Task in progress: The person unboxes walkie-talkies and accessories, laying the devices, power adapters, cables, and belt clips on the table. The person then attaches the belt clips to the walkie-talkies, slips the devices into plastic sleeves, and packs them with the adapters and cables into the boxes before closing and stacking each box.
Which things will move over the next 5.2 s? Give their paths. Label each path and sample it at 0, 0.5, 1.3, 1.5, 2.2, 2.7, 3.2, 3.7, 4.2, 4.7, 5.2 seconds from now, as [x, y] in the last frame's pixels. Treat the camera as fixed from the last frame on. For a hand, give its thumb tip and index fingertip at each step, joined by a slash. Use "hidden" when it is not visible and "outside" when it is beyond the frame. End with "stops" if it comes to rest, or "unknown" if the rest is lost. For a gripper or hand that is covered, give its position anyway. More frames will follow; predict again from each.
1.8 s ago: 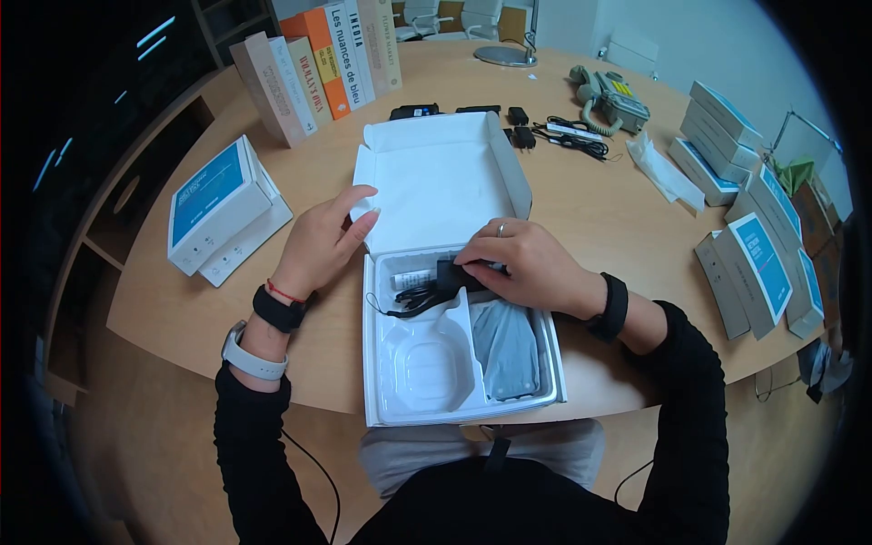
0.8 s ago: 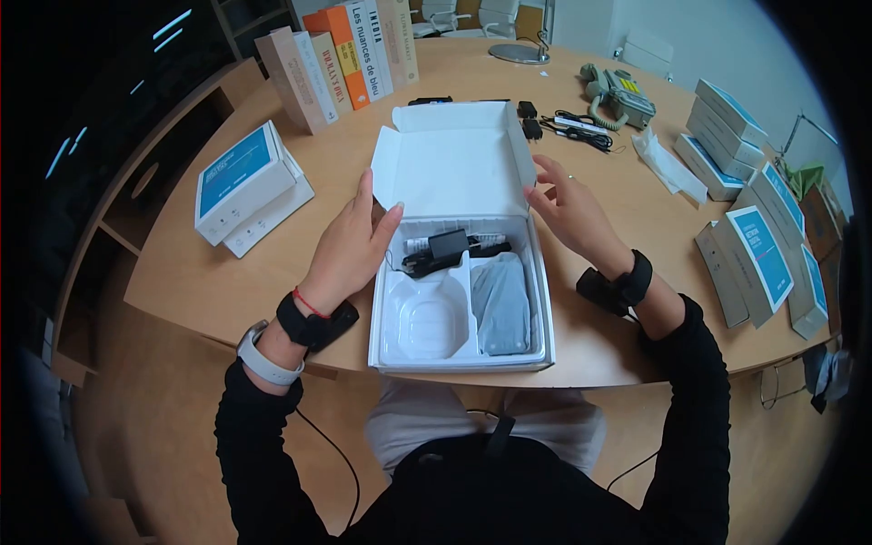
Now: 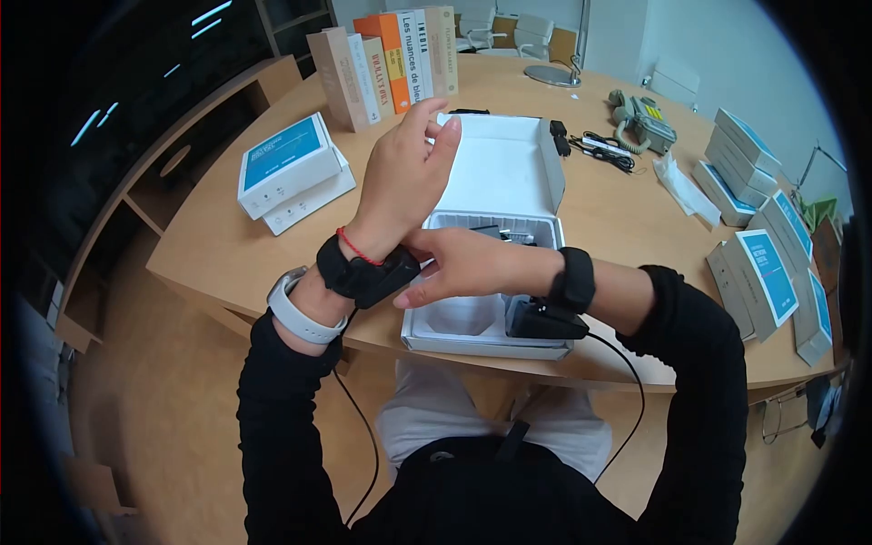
white and blue cardboard radio box: [493, 218] [493, 218] [493, 218] [493, 218] [491, 232] [486, 227] [491, 236] stops
left hand: [457, 128]/[443, 107] [460, 156]/[448, 143] [416, 198]/[403, 204] [426, 200]/[410, 205] [437, 173]/[418, 185] [436, 177]/[417, 188] [383, 116]/[403, 146] [395, 149]/[388, 170] [418, 178]/[411, 178] [425, 161]/[431, 155] [446, 185]/[438, 152]
right hand: [401, 298]/[392, 256] [383, 279]/[382, 269] [568, 190]/[576, 182] [560, 193]/[572, 176] [553, 194]/[558, 165] [548, 204]/[548, 168] [549, 207]/[549, 170] [548, 207]/[548, 170] [553, 196]/[564, 149] [554, 192]/[568, 153] [557, 205]/[562, 162]

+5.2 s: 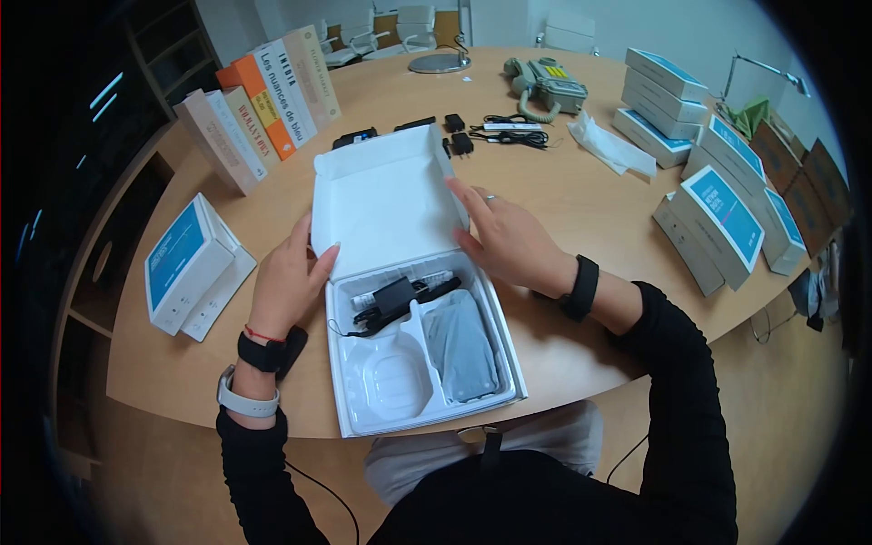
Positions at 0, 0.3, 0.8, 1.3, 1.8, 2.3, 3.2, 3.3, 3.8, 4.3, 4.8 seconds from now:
white and blue cardboard radio box: [406, 283] [407, 284] [407, 277] [403, 287] [419, 338] [406, 294] [425, 365] [425, 365] [425, 362] [419, 380] [383, 292]
left hand: [335, 250]/[317, 212] [334, 252]/[315, 216] [295, 227]/[311, 214] [312, 314]/[304, 261] [325, 352]/[315, 290] [300, 295]/[296, 250] [379, 450]/[364, 404] [384, 447]/[362, 408] [372, 437]/[338, 424] [366, 456]/[248, 407] [318, 348]/[241, 289]
right hand: [466, 231]/[459, 179] [467, 234]/[456, 181] [452, 219]/[454, 194] [489, 284]/[475, 233] [501, 290]/[487, 253] [462, 258]/[460, 221] [511, 428]/[499, 382] [506, 420]/[505, 381] [500, 411]/[529, 397] [515, 396]/[597, 347] [488, 285]/[525, 198]

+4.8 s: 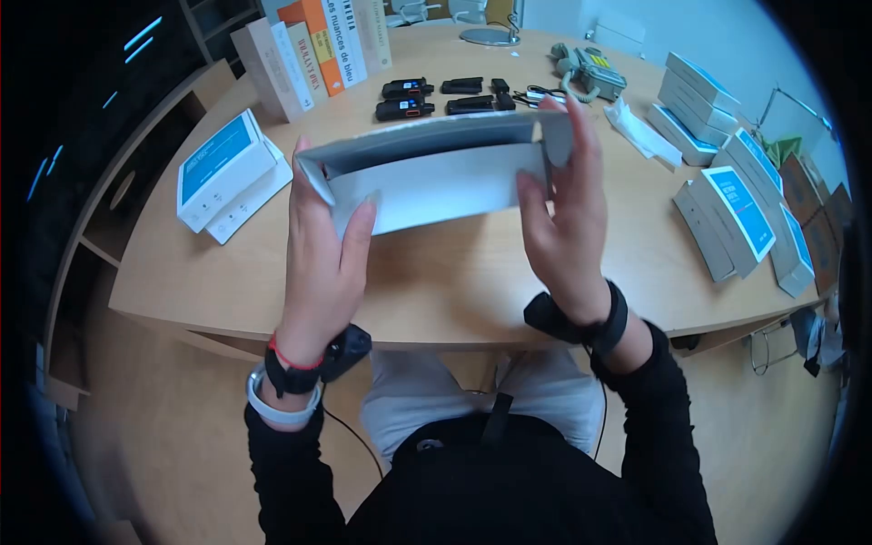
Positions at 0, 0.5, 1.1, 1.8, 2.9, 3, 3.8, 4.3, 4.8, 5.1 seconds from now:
white and blue cardboard radio box: [433, 177] [445, 206] [447, 228] [456, 292] [435, 121] [429, 112] [413, 85] [410, 81] [409, 78] [419, 73]
left hand: [369, 204]/[309, 141] [353, 295]/[389, 258] [402, 324]/[362, 256] [387, 340]/[333, 313] [377, 97]/[359, 66] [375, 88]/[355, 59] [349, 88]/[345, 54] [350, 65]/[339, 44] [374, 59]/[343, 37] [394, 88]/[367, 42]
right hand: [531, 176]/[570, 101] [548, 247]/[536, 221] [501, 239]/[513, 204] [492, 359]/[522, 323] [502, 98]/[534, 57] [493, 93]/[525, 53] [490, 73]/[515, 40] [495, 70]/[509, 44] [490, 64]/[500, 37] [495, 64]/[506, 31]

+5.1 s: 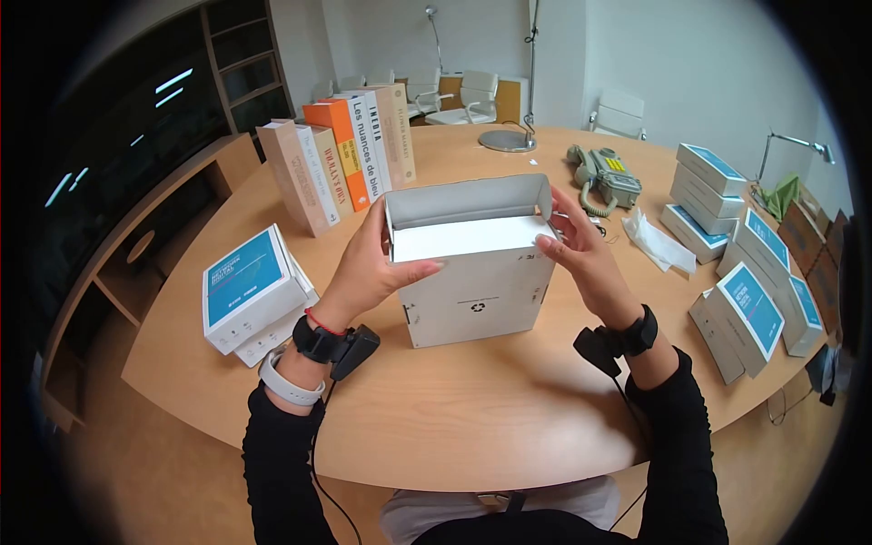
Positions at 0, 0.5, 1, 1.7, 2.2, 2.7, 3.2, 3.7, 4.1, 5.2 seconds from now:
white and blue cardboard radio box: [471, 262] [474, 259] [474, 259] [476, 274] [476, 286] [285, 130] [239, 257] [242, 266] stops
left hand: [441, 266]/[408, 193] [440, 271]/[412, 194] [437, 267]/[410, 197] [421, 266]/[431, 239] [476, 275]/[500, 218] [269, 196]/[275, 126] [241, 305]/[249, 274] [375, 314]/[377, 292] [402, 298]/[404, 290] unknown
right hand: [540, 234]/[548, 184] [547, 243]/[541, 187] [545, 242]/[547, 180] [525, 266]/[523, 230] [532, 257]/[523, 231] [611, 230]/[597, 187] outside outside unknown

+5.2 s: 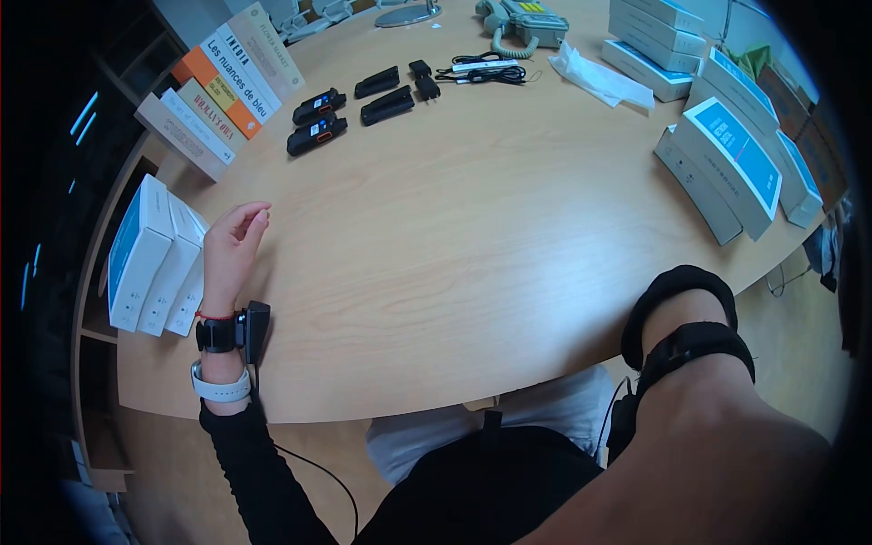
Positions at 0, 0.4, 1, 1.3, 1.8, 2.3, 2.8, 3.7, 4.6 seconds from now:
right hand: [462, 542]/outside outside outside [366, 536]/outside outside outside outside outside outside

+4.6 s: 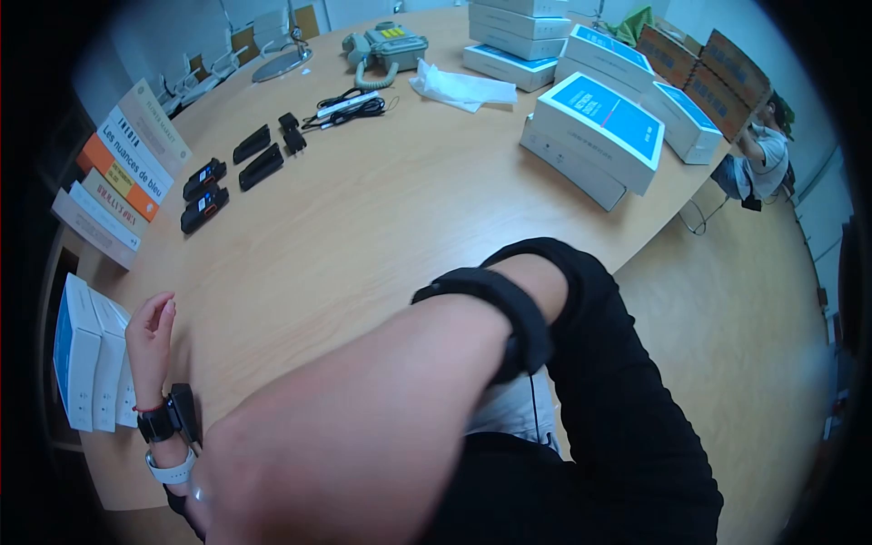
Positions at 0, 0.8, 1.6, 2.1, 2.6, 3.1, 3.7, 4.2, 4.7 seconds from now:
black walkie-talkie: [203, 210] [198, 208] [201, 209] [201, 209] [201, 209] [201, 209] [213, 206] [160, 253] [174, 286]
black back cover with belt clip: [260, 166] [260, 166] [260, 170] [252, 180] [268, 189] [271, 189] [268, 187] [224, 188] [198, 302]
left hand: [169, 307]/[170, 299] [178, 237]/[181, 222] [120, 535]/[117, 524] unknown
right hand: outside [287, 167]/[285, 168] [272, 156]/[279, 159] [269, 164]/[266, 165] [254, 177]/[262, 165] [258, 176]/[262, 160] [258, 180]/[266, 161] [214, 181]/[216, 156] [202, 307]/[178, 257]

